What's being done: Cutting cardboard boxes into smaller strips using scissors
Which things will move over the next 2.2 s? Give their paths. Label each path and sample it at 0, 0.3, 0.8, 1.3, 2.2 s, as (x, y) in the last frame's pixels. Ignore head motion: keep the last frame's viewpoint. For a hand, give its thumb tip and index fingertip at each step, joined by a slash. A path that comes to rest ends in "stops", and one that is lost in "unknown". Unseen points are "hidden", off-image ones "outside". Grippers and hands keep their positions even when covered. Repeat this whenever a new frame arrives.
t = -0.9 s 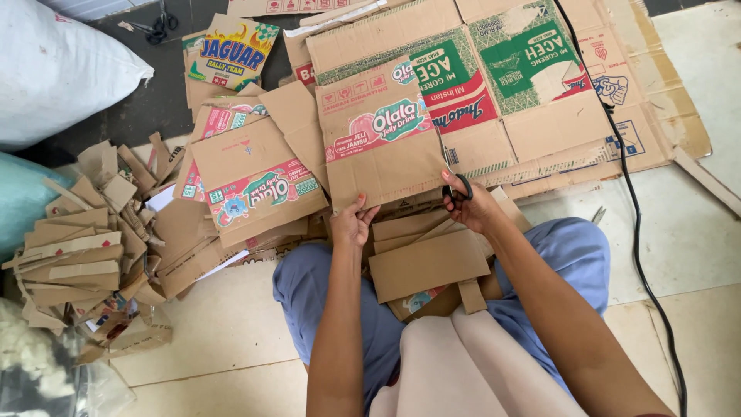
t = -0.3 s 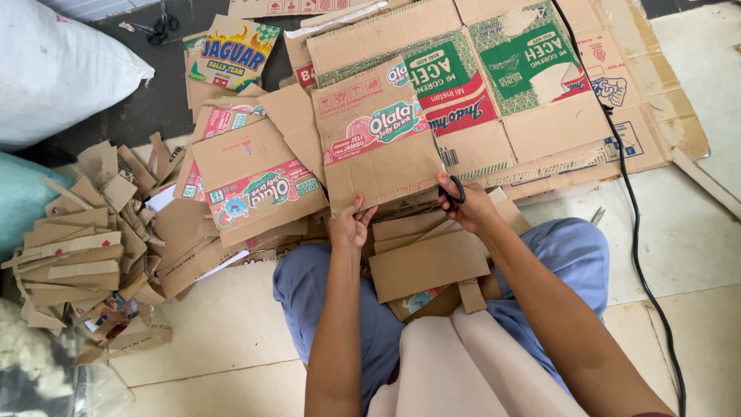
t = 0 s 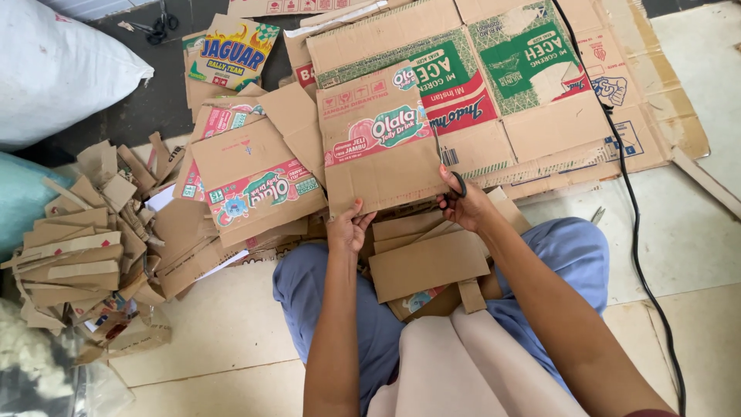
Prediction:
Olala printed cardboard piece: (381, 139) (377, 140) (379, 142) (379, 145) (363, 133)
left hand: (360, 201)/(351, 200) (359, 203)/(350, 200) (354, 202)/(344, 201) (354, 205)/(345, 203) (345, 193)/(337, 191)
right hand: (438, 165)/(441, 189) (433, 171)/(438, 188) (428, 169)/(434, 185) (426, 173)/(430, 182) (457, 153)/(436, 179)

